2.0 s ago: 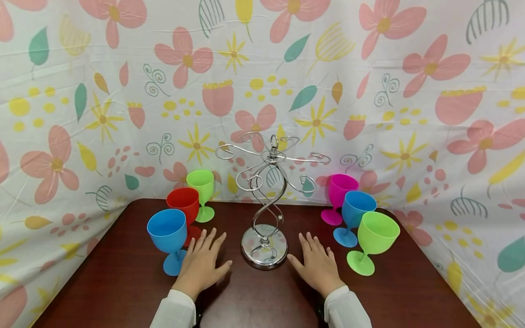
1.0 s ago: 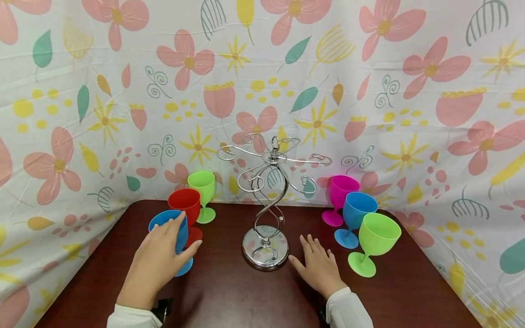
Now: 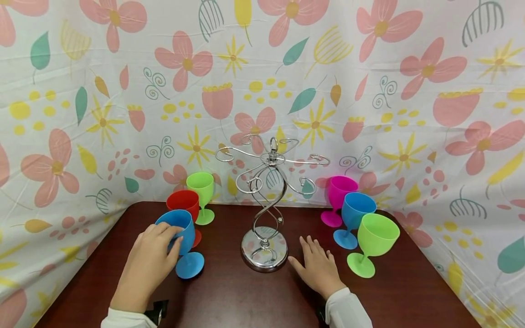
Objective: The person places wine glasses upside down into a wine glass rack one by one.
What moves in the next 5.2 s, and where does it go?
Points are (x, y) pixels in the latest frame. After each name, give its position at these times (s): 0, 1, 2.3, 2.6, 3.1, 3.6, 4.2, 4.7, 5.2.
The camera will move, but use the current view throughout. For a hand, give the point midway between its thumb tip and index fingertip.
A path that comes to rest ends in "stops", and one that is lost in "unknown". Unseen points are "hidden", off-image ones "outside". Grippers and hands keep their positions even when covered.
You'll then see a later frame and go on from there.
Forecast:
blue plastic wine glass: (181, 236) (224, 242) (252, 256) (252, 256) (260, 257) (273, 256) (284, 255) (288, 255) (289, 255)
left hand: (191, 236) (210, 235) (243, 250) (242, 248) (244, 242) (239, 243) (240, 248) (252, 238) (266, 222)

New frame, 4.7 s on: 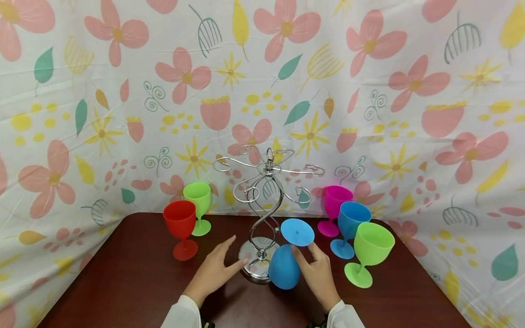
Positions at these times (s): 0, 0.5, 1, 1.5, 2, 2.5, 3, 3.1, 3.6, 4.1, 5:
blue plastic wine glass: (285, 263) (286, 264) (293, 252) (306, 219) (300, 190) (282, 182) (271, 185) (270, 185) (285, 185) stops
left hand: (249, 247) (263, 231) stops
right hand: (303, 240) (304, 239) (309, 232) (326, 197) (317, 169) (296, 158) (283, 163) (283, 162) (297, 161) (289, 164) (298, 190)

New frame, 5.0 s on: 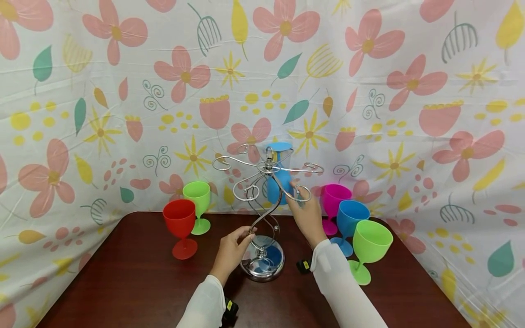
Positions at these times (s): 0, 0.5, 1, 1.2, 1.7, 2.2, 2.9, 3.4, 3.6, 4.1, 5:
red plastic wine glass: (180, 223) (180, 223) (180, 223) (180, 223) (180, 223) (180, 223) (180, 223) (182, 222) (182, 222) (183, 226) (217, 239)
left hand: (263, 233) (263, 233) (261, 233) (258, 239) (248, 244) (238, 238) (208, 222) (197, 224) (195, 224) (194, 226) (203, 228)
right hand: (297, 188) (299, 214) (299, 226) (300, 229) (300, 235) stops

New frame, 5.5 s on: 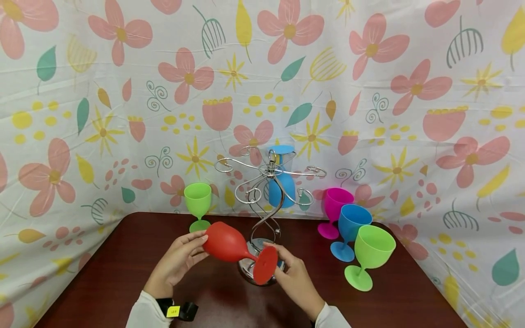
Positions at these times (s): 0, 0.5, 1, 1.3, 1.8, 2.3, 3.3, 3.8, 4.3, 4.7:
red plastic wine glass: (231, 245) (237, 251) (248, 263) (254, 268) (259, 271) (265, 270) (291, 253) (310, 205) (298, 199) (304, 205)
left hand: (217, 236) (231, 241) (248, 250) (255, 257) (259, 258) (254, 244) (262, 234) stops
right hand: (272, 252) (265, 259) (265, 255) (267, 254) (273, 252) (282, 245) (305, 230) (328, 183) (312, 173) (318, 178)

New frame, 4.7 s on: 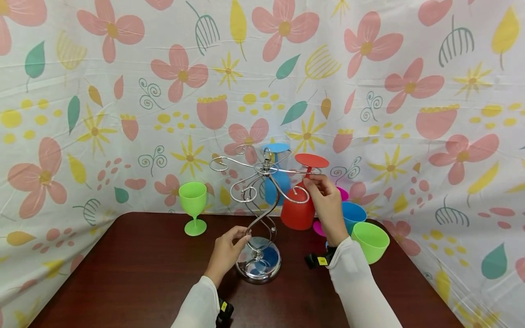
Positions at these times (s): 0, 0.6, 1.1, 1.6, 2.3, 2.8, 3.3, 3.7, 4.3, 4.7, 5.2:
left hand: (258, 235) (258, 235) (259, 235) (258, 235) (258, 235) (258, 235) (256, 232) (228, 210) (214, 201) (209, 204) (205, 206)
right hand: (313, 177) (316, 180) (317, 183) (326, 202) (312, 228) (303, 237) stops

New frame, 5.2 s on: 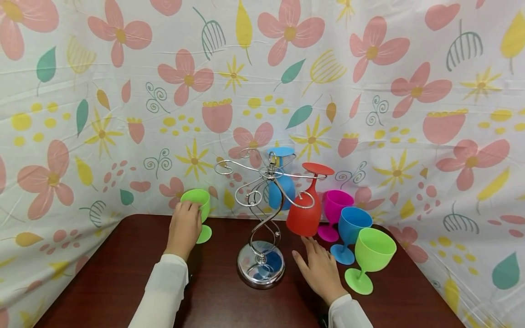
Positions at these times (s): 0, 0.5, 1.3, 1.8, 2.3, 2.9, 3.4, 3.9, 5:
green plastic wine glass: (199, 210) (199, 217) (201, 230) (213, 239) (223, 242) (238, 254) (250, 262) (258, 269) (276, 268)
left hand: (209, 209) (211, 218) (213, 233) (210, 233) (212, 233) (228, 244) (243, 251) (255, 260) (261, 230)
right hand: (305, 243) (304, 243) (304, 246) (298, 258) (286, 270) (268, 257) (268, 260) (276, 263) (291, 246)

